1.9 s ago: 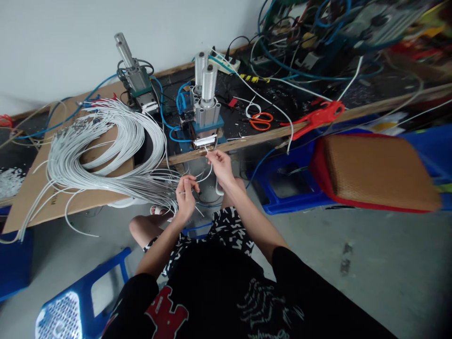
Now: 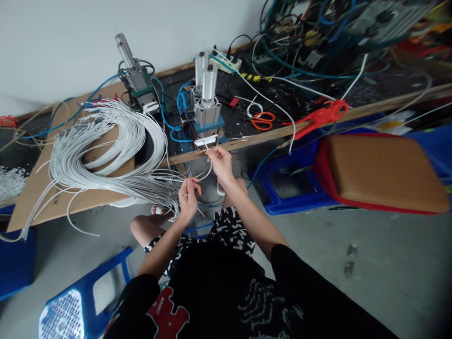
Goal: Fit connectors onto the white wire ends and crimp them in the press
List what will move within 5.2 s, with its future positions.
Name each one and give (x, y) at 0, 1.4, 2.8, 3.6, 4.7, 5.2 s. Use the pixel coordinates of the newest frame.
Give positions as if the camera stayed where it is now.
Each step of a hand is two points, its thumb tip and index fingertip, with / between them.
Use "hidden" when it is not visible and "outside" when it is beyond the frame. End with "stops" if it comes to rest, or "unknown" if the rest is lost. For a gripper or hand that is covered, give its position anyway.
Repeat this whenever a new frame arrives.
white wire: (204, 178) (203, 176) (205, 182) (197, 190) (197, 194) (201, 196)
right hand: (206, 148)/(210, 157) (205, 143)/(208, 153) (206, 156)/(204, 163) (198, 183)/(199, 190) (199, 188)/(199, 193) (212, 181)/(209, 185)

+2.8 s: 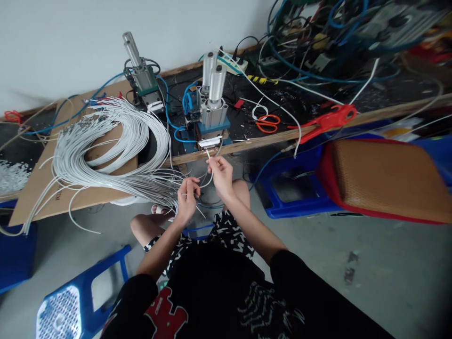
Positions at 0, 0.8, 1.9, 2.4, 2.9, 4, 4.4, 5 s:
white wire: (208, 183) (200, 191) (200, 195) (203, 197) (206, 199) (211, 188) stops
left hand: (191, 179)/(199, 182) (201, 179)/(199, 176) (199, 179)/(196, 184) (200, 177)/(199, 178) (213, 189)/(214, 188) (208, 192)/(210, 191) (207, 194)/(209, 194) (210, 193)/(213, 195)
right hand: (210, 157)/(208, 164) (202, 184)/(202, 191) (202, 189)/(201, 193) (216, 182)/(211, 186) (205, 207)/(210, 215) (221, 181)/(217, 178) (221, 183)/(218, 183) (211, 186)/(209, 185)

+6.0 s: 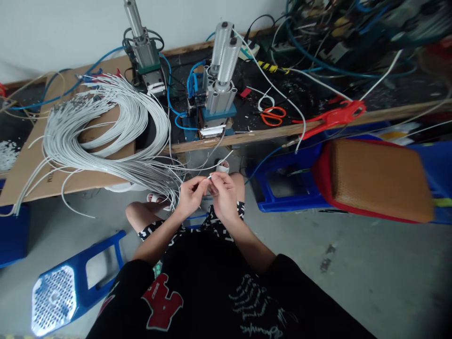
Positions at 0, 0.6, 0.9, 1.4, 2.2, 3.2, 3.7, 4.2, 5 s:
left hand: (208, 180)/(210, 187) (209, 179)/(208, 190) (208, 178)/(210, 187) (207, 179)/(206, 190) (208, 184)/(210, 181) (207, 184)/(211, 190) (205, 183)/(206, 189) (206, 182)/(208, 185) (198, 178)/(201, 177)
right hand: (212, 173)/(210, 177) (212, 175)/(211, 176) (210, 174)/(209, 176) (210, 175)/(208, 177) (210, 175)/(209, 178) (209, 178)/(207, 179) (206, 175)/(204, 177) (205, 175)/(206, 177) (201, 178)/(200, 179)

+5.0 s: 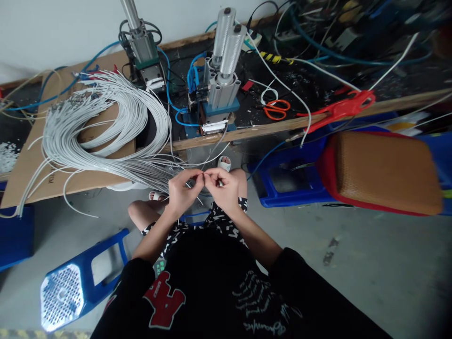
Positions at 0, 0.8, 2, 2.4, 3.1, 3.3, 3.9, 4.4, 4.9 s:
white wire: (203, 177) (202, 177) (202, 179) (202, 176) (206, 173) (208, 177) (212, 171) stops
left hand: (201, 176)/(204, 174) (200, 175)/(201, 175) (204, 176)/(201, 177) (202, 172)/(199, 176) (203, 169)/(203, 168) (204, 170)/(206, 169) (210, 178)/(210, 186) stops
right hand: (204, 175)/(203, 177) (202, 175)/(200, 175) (202, 178)/(200, 181) (201, 177)/(197, 179) (204, 175)/(200, 175) (209, 168)/(204, 170) (219, 157)/(217, 157) stops

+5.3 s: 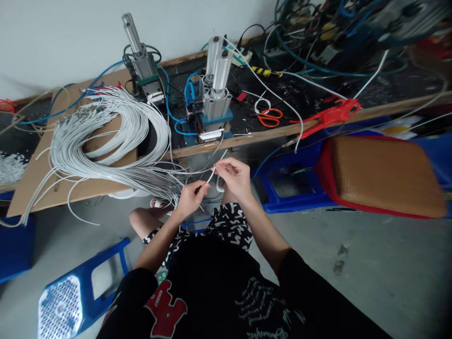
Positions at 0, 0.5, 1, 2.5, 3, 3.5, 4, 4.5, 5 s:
white wire: (210, 179) (210, 175) (209, 176) (212, 158) (211, 157) stops
left hand: (209, 185)/(208, 193) (211, 180)/(214, 184) (209, 179)/(211, 190) (212, 166)/(216, 169) (211, 164)/(215, 165) stops
right hand: (215, 166)/(215, 167) (212, 168)/(212, 169) (211, 169)/(211, 172) (212, 142)/(210, 151) (211, 138)/(209, 148) stops

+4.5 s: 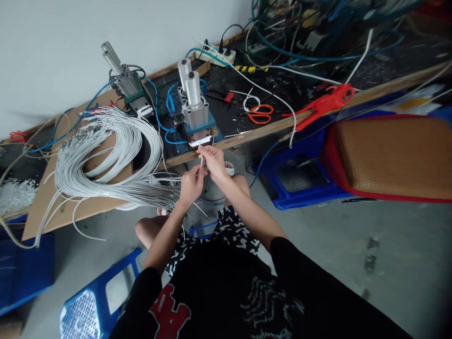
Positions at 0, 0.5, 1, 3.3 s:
white wire: (202, 162) (201, 162) (201, 164) (206, 191)
right hand: (197, 143)/(198, 153) (197, 144)/(197, 153) (198, 148)/(198, 157) (216, 183)/(214, 188)

